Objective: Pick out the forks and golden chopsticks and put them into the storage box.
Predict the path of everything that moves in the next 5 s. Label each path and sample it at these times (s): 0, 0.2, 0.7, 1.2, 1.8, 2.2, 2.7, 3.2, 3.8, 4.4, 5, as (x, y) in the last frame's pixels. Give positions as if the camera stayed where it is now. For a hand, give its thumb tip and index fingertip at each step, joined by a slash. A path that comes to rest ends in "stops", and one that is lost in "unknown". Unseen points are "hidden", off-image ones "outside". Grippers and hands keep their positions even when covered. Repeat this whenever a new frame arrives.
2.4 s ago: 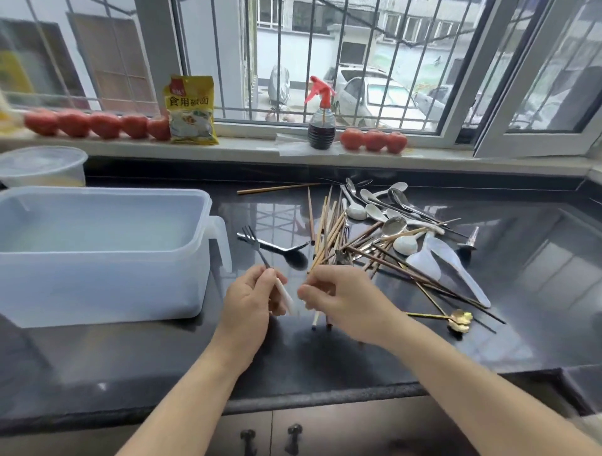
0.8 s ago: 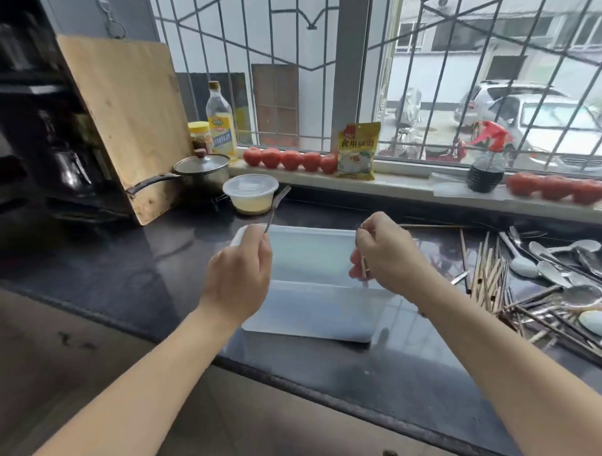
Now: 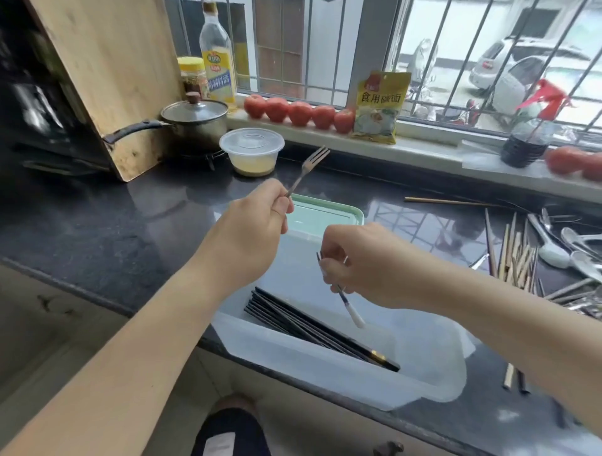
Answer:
white-handled fork: (293, 186) (284, 178) (293, 187) (295, 191) (328, 248) (335, 292) (329, 322) (350, 335) stops
white-handled fork: (341, 294) (320, 274) (328, 315) (327, 314) (340, 318) stops
long golden spoon: outside outside outside outside outside outside outside outside outside outside (502, 316)
left hand: (281, 194)/(289, 214) (272, 188)/(283, 206) (277, 195)/(287, 215) (281, 197)/(288, 216) (317, 242)/(315, 250) (319, 237)/(322, 242) (313, 233)/(313, 240) (367, 210)/(366, 218) (531, 402)/(548, 386) (513, 388)/(538, 396) (546, 403)/(573, 439)
right hand: (326, 259)/(330, 267) (314, 271)/(310, 269) (391, 314)/(389, 321) (391, 321)/(383, 321) (388, 201)/(390, 204) (373, 299)/(380, 314) (371, 334)/(377, 338) (419, 247)/(406, 259) outside outside outside

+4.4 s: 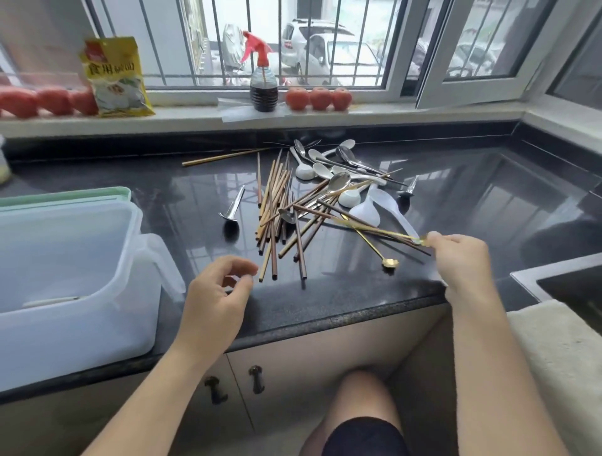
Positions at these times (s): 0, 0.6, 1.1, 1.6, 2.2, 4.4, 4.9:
long golden spoon: (381, 232) (235, 226) (228, 202) outside outside (4, 336) hidden
small golden spoon: (370, 244) (363, 239) (365, 260) (150, 138) (7, 302) hidden hidden
left hand: (248, 276)/(259, 272) (245, 272)/(270, 288) (242, 270)/(261, 269) outside outside outside outside
right hand: (430, 236)/(431, 254) (364, 253)/(368, 271) (384, 285)/(389, 279) (193, 144)/(184, 139) outside (14, 320)/(7, 322) unknown

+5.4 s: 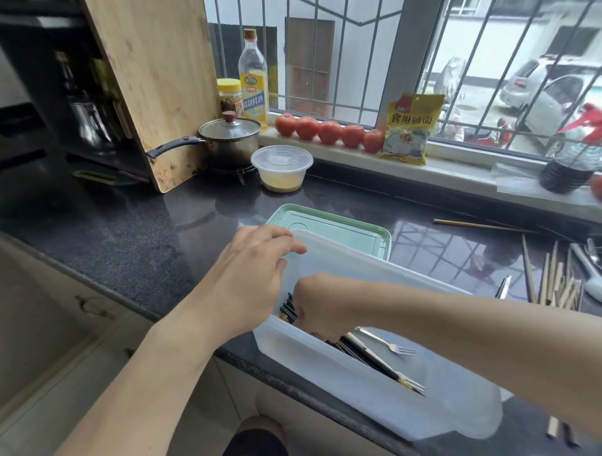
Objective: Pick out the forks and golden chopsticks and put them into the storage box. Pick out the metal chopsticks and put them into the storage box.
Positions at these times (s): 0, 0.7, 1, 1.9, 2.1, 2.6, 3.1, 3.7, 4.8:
steel soup spoon: hidden outside outside outside outside (541, 323) (541, 295) (548, 282) outside
steel soup spoon: (504, 288) (504, 288) (504, 288) (504, 288) (504, 288) (501, 303) (566, 274) hidden hidden
left hand: (277, 253)/(304, 242) (341, 293)/(343, 302) (424, 314)/(421, 294) (514, 355)/(541, 367) (530, 336)/(552, 364) (501, 332)/(523, 344) (515, 306)/(531, 301) (522, 300)/(543, 296) (552, 311)/(583, 319)
right hand: (309, 320)/(323, 324) (524, 351)/(503, 341) outside/(597, 417) outside (579, 405)/(580, 405) (503, 327)/(498, 311) (597, 318)/(597, 302) (533, 331)/(514, 316) outside

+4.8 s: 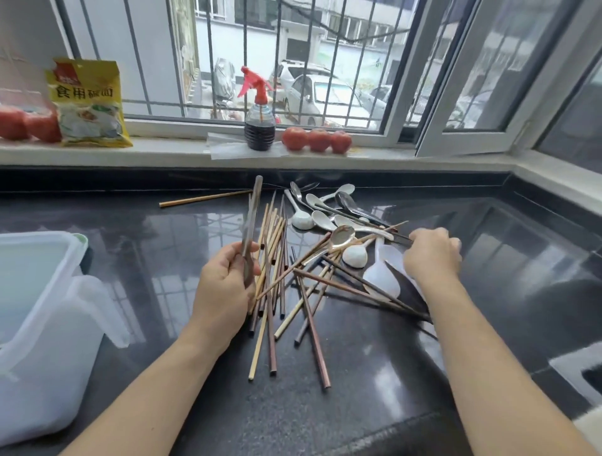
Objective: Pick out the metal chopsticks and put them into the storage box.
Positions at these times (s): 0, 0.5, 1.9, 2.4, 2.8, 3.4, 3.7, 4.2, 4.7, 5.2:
steel soup spoon: (250, 235) (231, 233) (213, 232) (220, 231) (217, 232) (222, 232) (208, 229) (219, 227) (226, 228) (234, 233)
steel soup spoon: (404, 240) (272, 197) hidden hidden hidden hidden hidden hidden hidden hidden
large steel soup spoon: (335, 242) (335, 242) (335, 242) (335, 242) (310, 253) (328, 248) (362, 205) (227, 237) (233, 230) hidden
left hand: (239, 255)/(259, 251) (223, 257)/(243, 251) (220, 258)/(231, 241) (216, 256)/(231, 246) (215, 258)/(229, 246) (216, 260)/(231, 247) (210, 252)/(224, 238) (228, 249)/(236, 236) (229, 244)/(248, 238) (224, 244)/(245, 240)
right hand: (418, 248)/(413, 242) (287, 243)/(276, 224) (230, 286)/(224, 276) (342, 241)/(323, 238) (312, 252)/(297, 251) (350, 230)/(342, 231) (378, 213)/(389, 194) (238, 253)/(237, 254) (235, 251)/(239, 256) (233, 256)/(237, 266)

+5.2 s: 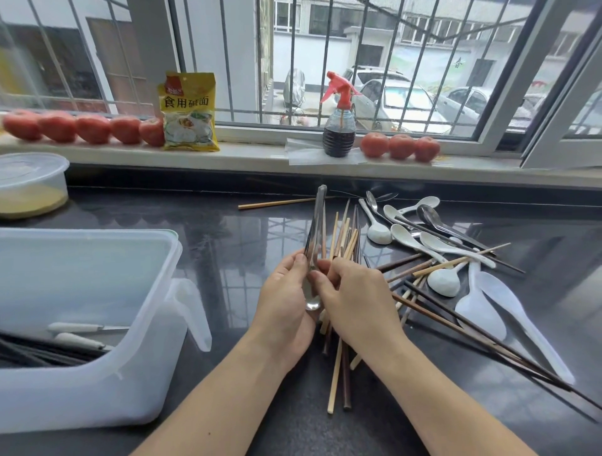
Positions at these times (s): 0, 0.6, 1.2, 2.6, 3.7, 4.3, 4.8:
steel soup spoon: (314, 244) (345, 255) (303, 230) (310, 232) (308, 239) (263, 248) (280, 250)
steel soup spoon: (439, 223) (439, 223) (429, 208) (322, 263) hidden hidden hidden
steel soup spoon: hidden hidden hidden (447, 227) (447, 227) (447, 227) (432, 224)
left hand: (304, 256)/(324, 253) (324, 263)/(346, 254) (288, 253)/(305, 249) (317, 253)/(340, 246) (321, 244)/(336, 247) (270, 234)/(296, 248) (289, 244)/(298, 259)
right hand: (312, 269)/(315, 279) (360, 226)/(346, 236) (426, 206)/(422, 205) (325, 264)/(327, 288) (319, 272)/(313, 283) (288, 300)/(284, 254) (426, 218)/(412, 217)

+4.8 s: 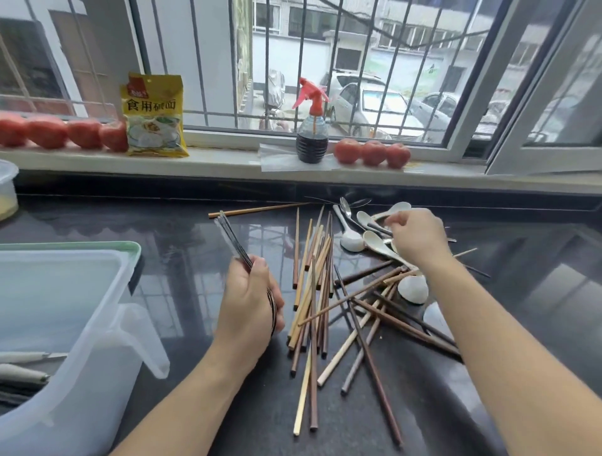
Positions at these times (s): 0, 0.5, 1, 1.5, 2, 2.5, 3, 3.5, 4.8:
steel soup spoon: (247, 263) (247, 263) (249, 262) (244, 265) (260, 269) (279, 273) (256, 276) (249, 274) (250, 273)
steel soup spoon: (401, 232) (396, 228) (395, 184) (306, 230) (292, 285) hidden hidden hidden hidden
slim steel teaspoon: (351, 215) (351, 215) (351, 215) (351, 215) (351, 215) (351, 215) (351, 215) (351, 215) (343, 170)
left hand: (256, 256)/(266, 272) (258, 260)/(264, 267) (260, 259)/(269, 262) (257, 256)/(265, 256) (271, 254)/(287, 249) (291, 267)/(307, 256) (265, 262)/(275, 266) (261, 263)/(265, 266) (261, 264)/(266, 259)
right hand: (396, 225)/(383, 224) (398, 228)/(399, 234) (409, 186)/(407, 185) (319, 251)/(309, 248) (297, 285)/(291, 301) (289, 279)/(281, 279) (293, 282)/(273, 275) (390, 237)/(391, 243) (374, 181)/(370, 183)

